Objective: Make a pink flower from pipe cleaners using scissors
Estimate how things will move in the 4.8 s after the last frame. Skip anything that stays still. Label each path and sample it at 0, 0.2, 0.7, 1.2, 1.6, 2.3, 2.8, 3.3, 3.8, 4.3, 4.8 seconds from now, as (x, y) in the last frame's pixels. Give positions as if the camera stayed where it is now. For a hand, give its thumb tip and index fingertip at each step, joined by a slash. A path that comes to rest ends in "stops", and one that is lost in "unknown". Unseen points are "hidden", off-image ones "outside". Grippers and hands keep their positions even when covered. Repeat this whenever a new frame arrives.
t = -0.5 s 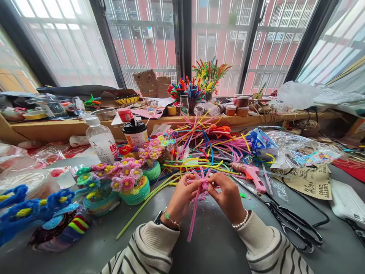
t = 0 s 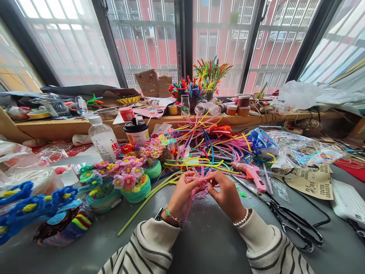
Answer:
pink pipe cleaner flower: (202, 181) (203, 179) (203, 177) (188, 170) (180, 165) (182, 165) (182, 164) (186, 159) (187, 164) stops
small scissors: hidden hidden hidden hidden hidden hidden (200, 164) (202, 173) (199, 175) stops
left hand: (205, 179)/(196, 173) (203, 178)/(195, 172) (205, 179)/(196, 171) (194, 171)/(187, 167) (184, 166)/(184, 163) (189, 166)/(188, 163) (189, 168)/(188, 165) (190, 163)/(191, 157) (191, 167)/(193, 159) stops
right hand: (209, 184)/(205, 182) (208, 180)/(206, 179) (208, 174)/(207, 178) (227, 165)/(225, 165) (235, 171)/(234, 174) (196, 173)/(192, 173) (199, 165)/(200, 166) (199, 175)/(207, 172) (195, 182)/(204, 180) (195, 181)/(204, 182) (195, 180)/(205, 184)

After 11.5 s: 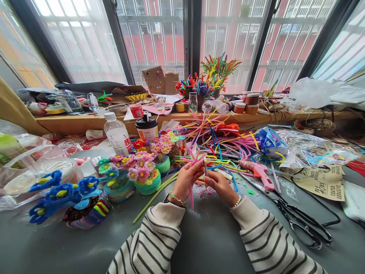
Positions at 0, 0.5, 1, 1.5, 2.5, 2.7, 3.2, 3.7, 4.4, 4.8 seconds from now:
pink pipe cleaner flower: (196, 161) (196, 162) (194, 161) (194, 155) (192, 152) (192, 151) (194, 154) stops
small scissors: (206, 171) (206, 174) (206, 172) (204, 177) (203, 177) (203, 177) (210, 177) (212, 179) stops
left hand: (202, 163)/(203, 163) (203, 164)/(203, 165) (201, 161)/(201, 162) (196, 161)/(200, 158) (193, 166)/(196, 151) (190, 166)/(195, 151) (194, 166)/(199, 152) (198, 167)/(204, 154) stops
right hand: (204, 178)/(208, 186) (202, 177)/(215, 183) (206, 173)/(216, 181) (198, 185)/(208, 185) (202, 184)/(211, 187) (204, 184)/(212, 186) (210, 186)/(220, 182) stops

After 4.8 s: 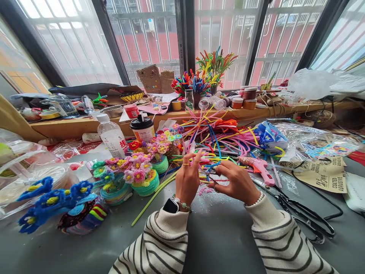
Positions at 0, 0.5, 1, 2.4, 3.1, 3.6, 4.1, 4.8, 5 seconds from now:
small scissors: (210, 177) (208, 175) (209, 173) (207, 177) (214, 169) (205, 177) (212, 172) (226, 171) (224, 172)
left hand: (193, 167)/(201, 152) (191, 169)/(200, 154) (193, 167)/(199, 154) (193, 169)/(200, 154) (195, 165)/(197, 153) (194, 166)/(197, 154) (198, 162)/(199, 161) (197, 161)/(197, 161) (199, 162)/(201, 163)
right hand: (209, 185)/(217, 178) (210, 181)/(218, 180) (209, 180)/(219, 183) (205, 187)/(216, 185) (209, 176)/(220, 181) (200, 188)/(210, 183) (205, 179)/(214, 180) (222, 173)/(224, 171) (226, 175)/(225, 172)

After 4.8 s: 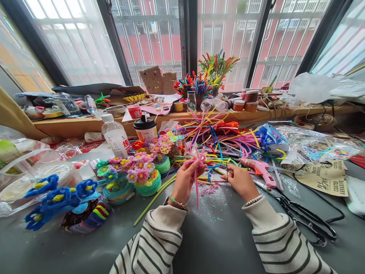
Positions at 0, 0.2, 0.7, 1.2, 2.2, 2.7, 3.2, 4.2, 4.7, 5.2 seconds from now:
pink pipe cleaner flower: (199, 159) (202, 159) (201, 160) (200, 161) (210, 171) (209, 172) (210, 169) (209, 171) (213, 174) (208, 165)
left hand: (200, 162)/(199, 161) (201, 163)/(203, 163) (201, 163)/(202, 164) (201, 163)/(202, 165) (209, 169)/(210, 171) (209, 167)/(210, 171) (209, 167)/(209, 171) (210, 168)/(208, 172) (209, 176)/(217, 173) (206, 168)/(205, 169)
right hand: (224, 174)/(225, 173) (228, 177)/(227, 173) (222, 172)/(228, 175) (220, 171)/(220, 175) (216, 175)/(212, 174) (215, 176)/(210, 175) (217, 169)/(214, 171) (214, 173)/(209, 171) (211, 173)/(211, 179) (218, 171)/(214, 167)

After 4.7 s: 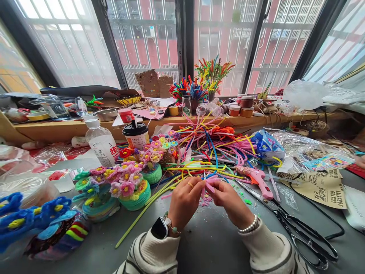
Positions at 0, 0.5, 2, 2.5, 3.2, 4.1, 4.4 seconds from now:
pink pipe cleaner flower: (206, 186) (201, 176) (201, 179) (212, 170) (198, 178) (200, 182) (200, 182)
left hand: (202, 189)/(211, 186) (199, 180)/(198, 181) (199, 178)/(200, 183) (200, 180)/(204, 183) (195, 175)/(197, 175) (200, 179)/(203, 180) (199, 179)/(202, 179)
right hand: (204, 185)/(204, 191) (211, 184)/(207, 179) (204, 184)/(205, 189) (216, 175)/(216, 175) (207, 181)/(205, 179) (206, 183)/(208, 182) (207, 185)/(203, 180)

